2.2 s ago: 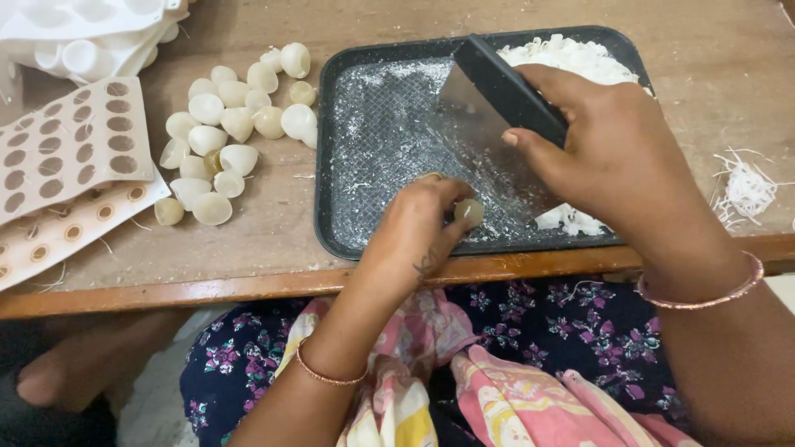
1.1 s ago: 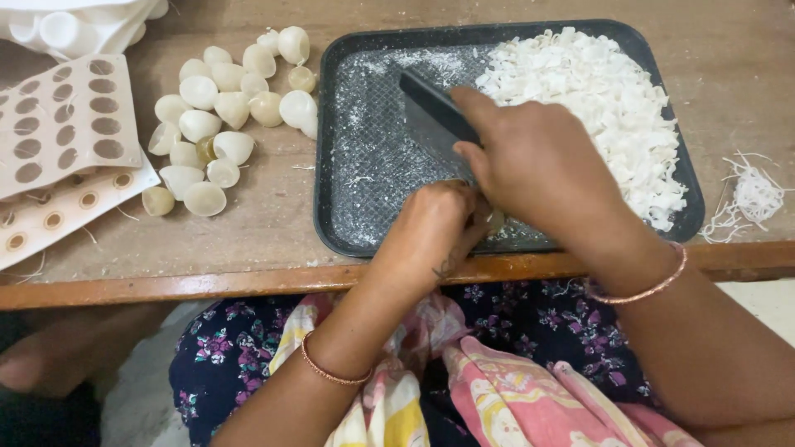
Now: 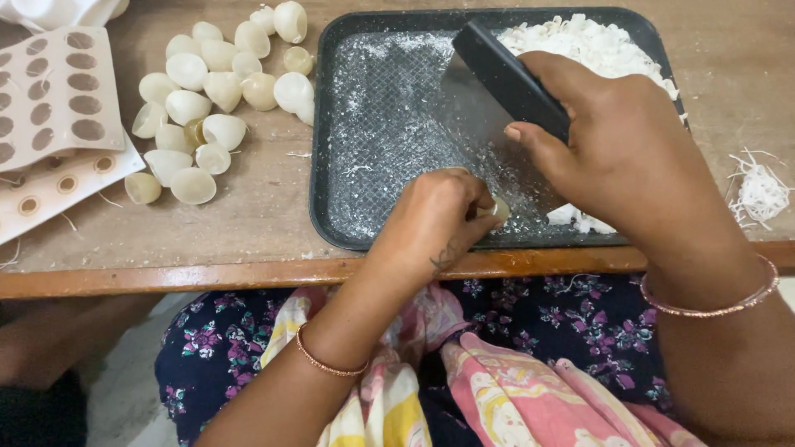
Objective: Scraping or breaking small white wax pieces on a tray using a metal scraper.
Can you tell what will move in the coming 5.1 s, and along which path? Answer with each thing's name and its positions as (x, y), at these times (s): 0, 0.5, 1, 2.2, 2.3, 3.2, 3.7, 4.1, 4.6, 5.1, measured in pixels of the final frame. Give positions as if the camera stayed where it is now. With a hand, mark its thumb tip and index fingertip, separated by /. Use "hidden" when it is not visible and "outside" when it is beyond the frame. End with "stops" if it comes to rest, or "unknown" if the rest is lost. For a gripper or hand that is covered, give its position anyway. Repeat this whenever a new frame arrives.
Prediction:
metal scraper with black handle: (499, 114) (474, 108) (500, 116) (502, 103) (511, 96) (479, 114) (493, 112) (471, 109) (514, 97) (450, 114)
left hand: (498, 219)/(478, 212) (498, 216)/(482, 205) (505, 224)/(500, 203) (499, 217)/(497, 202) (501, 217)/(495, 204) (494, 210)/(496, 191) (502, 214)/(488, 203) (502, 215)/(489, 198) (512, 210)/(491, 205) (494, 212)/(481, 203)
right hand: (512, 133)/(521, 67) (494, 131)/(505, 71) (526, 151)/(537, 61) (525, 140)/(527, 54) (538, 131)/(552, 40) (510, 146)/(506, 64) (522, 157)/(521, 66) (503, 155)/(502, 70) (541, 130)/(550, 34) (498, 162)/(479, 83)

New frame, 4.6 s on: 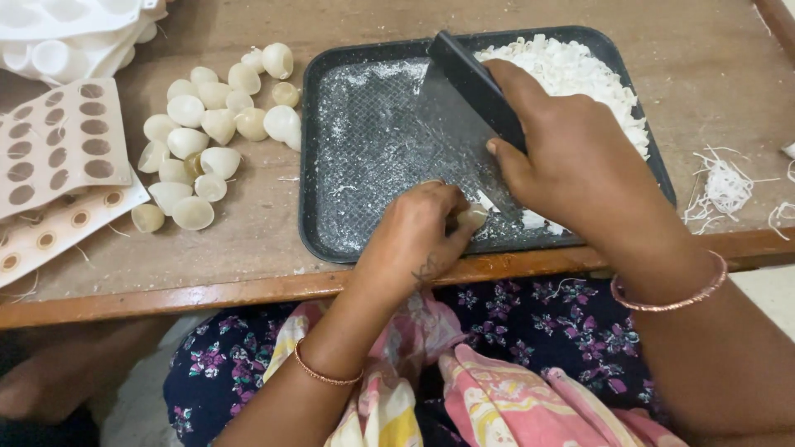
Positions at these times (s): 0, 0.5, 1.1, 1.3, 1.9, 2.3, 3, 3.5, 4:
metal scraper with black handle: (466, 118) (409, 136) (460, 126) (447, 130) (458, 122) (417, 131) (465, 130) (457, 148) (461, 132)
right hand: (494, 145)/(490, 62) (457, 176)/(431, 108) (488, 159)/(483, 82) (478, 161)/(468, 88) (485, 157)/(482, 81) (454, 169)/(441, 99) (484, 154)/(482, 81) (495, 184)/(500, 133) (485, 170)/(498, 111)

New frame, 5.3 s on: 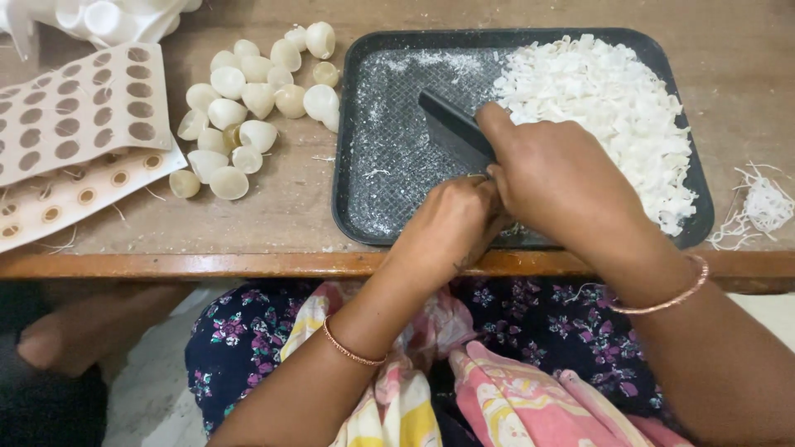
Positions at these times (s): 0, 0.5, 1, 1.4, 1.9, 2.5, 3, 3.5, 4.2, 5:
metal scraper with black handle: (457, 133) (494, 122) (481, 123) (480, 121) (480, 122) (534, 120) (535, 126) (542, 127) (495, 124) (500, 116)
small translucent wax dome: hidden (502, 217) (504, 214) (502, 208) (499, 204) (495, 204) (499, 202) (503, 201) (513, 202) (513, 211)
left hand: (509, 216)/(495, 205) (506, 224)/(504, 201) (505, 221)/(509, 202) (502, 214)/(499, 194) (496, 208)/(496, 184) (499, 216)/(488, 198) (527, 236)/(528, 204) (503, 210)/(501, 196) (508, 209)/(503, 208) (502, 220)/(503, 205)
right hand: (492, 171)/(499, 133) (516, 154)/(532, 111) (506, 151)/(523, 107) (506, 152)/(519, 101) (506, 154)/(518, 110) (540, 154)/(579, 110) (549, 159)/(577, 117) (550, 165)/(579, 117) (525, 171)/(540, 121) (526, 162)/(546, 122)

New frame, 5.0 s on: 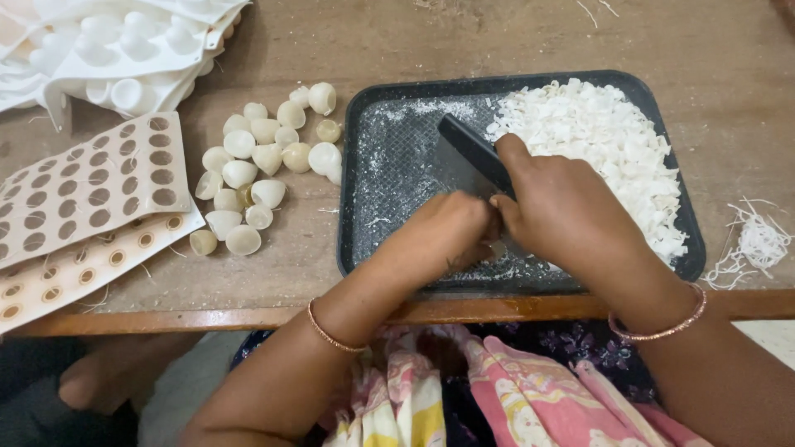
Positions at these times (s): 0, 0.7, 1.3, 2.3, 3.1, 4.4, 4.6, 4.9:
metal scraper with black handle: (472, 159) (479, 149) (485, 138) (472, 142) (480, 152) (467, 154) (455, 146) (454, 143)
small translucent wax dome: (496, 247) (486, 238) (482, 236) (478, 239) (469, 245) (483, 241) (480, 242) (473, 237)
left hand: (485, 256)/(485, 241) (477, 245)/(488, 224) (479, 247)/(480, 227) (478, 250)/(476, 232) (465, 233)/(471, 205) (476, 246)/(473, 235) (473, 249)/(471, 237) (472, 246)/(463, 231)
right hand: (501, 202)/(516, 163) (498, 186)/(516, 150) (499, 169)/(513, 135) (490, 176)/(510, 139) (495, 178)/(513, 146) (493, 184)/(514, 149) (478, 180)/(496, 148) (477, 178)/(499, 145)

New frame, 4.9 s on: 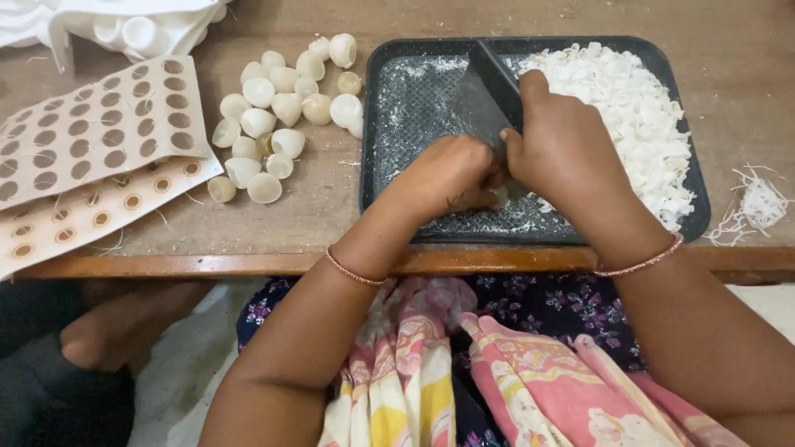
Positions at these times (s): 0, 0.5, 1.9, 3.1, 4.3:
metal scraper with black handle: (487, 99) (513, 140) (522, 156) (524, 113) (462, 122)
left hand: (496, 206)/(487, 191) (478, 236)/(495, 183) (498, 219)/(484, 210) (491, 212)/(485, 203) (498, 216)/(484, 206)
right hand: (507, 136)/(533, 103) (533, 185)/(551, 139) (543, 190)/(556, 134) (538, 145)/(558, 93) (493, 159)/(499, 122)

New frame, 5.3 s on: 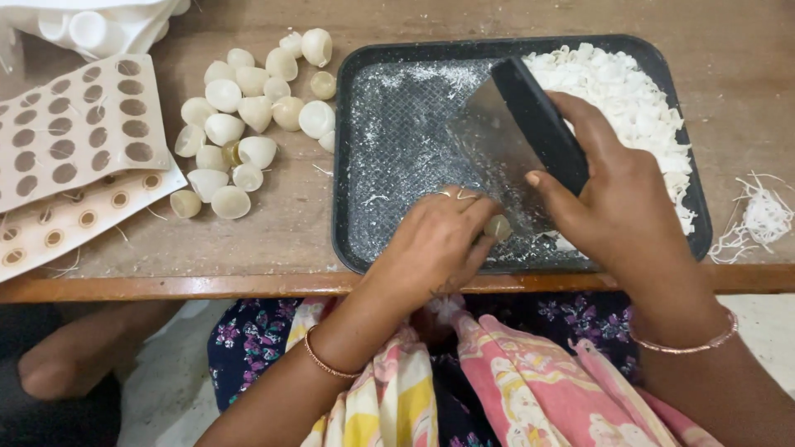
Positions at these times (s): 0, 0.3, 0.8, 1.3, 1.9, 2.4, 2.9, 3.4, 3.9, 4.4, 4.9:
metal scraper with black handle: (519, 143) (516, 121) (524, 153) (492, 143) (500, 136) (493, 140) (500, 123) (479, 128) (467, 129) (470, 141) (498, 131)
small translucent wax dome: (498, 227) (496, 225) (492, 222) (490, 221) stops
left hand: (496, 233)/(492, 218) (498, 231)/(488, 219) (490, 227)/(478, 222) (487, 226)/(472, 223) (476, 229)/(475, 219) (488, 223)/(473, 217) (485, 220)/(471, 213) (485, 220)/(474, 215) (487, 220)/(472, 212) (485, 229)/(473, 221) (487, 224)/(473, 221)
right hand: (530, 178)/(554, 101) (531, 153)/(557, 78) (535, 197)/(551, 118) (518, 185)/(521, 113) (518, 169)/(533, 98) (516, 178)/(531, 110) (519, 157)/(533, 86) (505, 167)/(515, 92) (492, 163)/(497, 92) (496, 185)/(502, 116) (516, 156)/(531, 90)

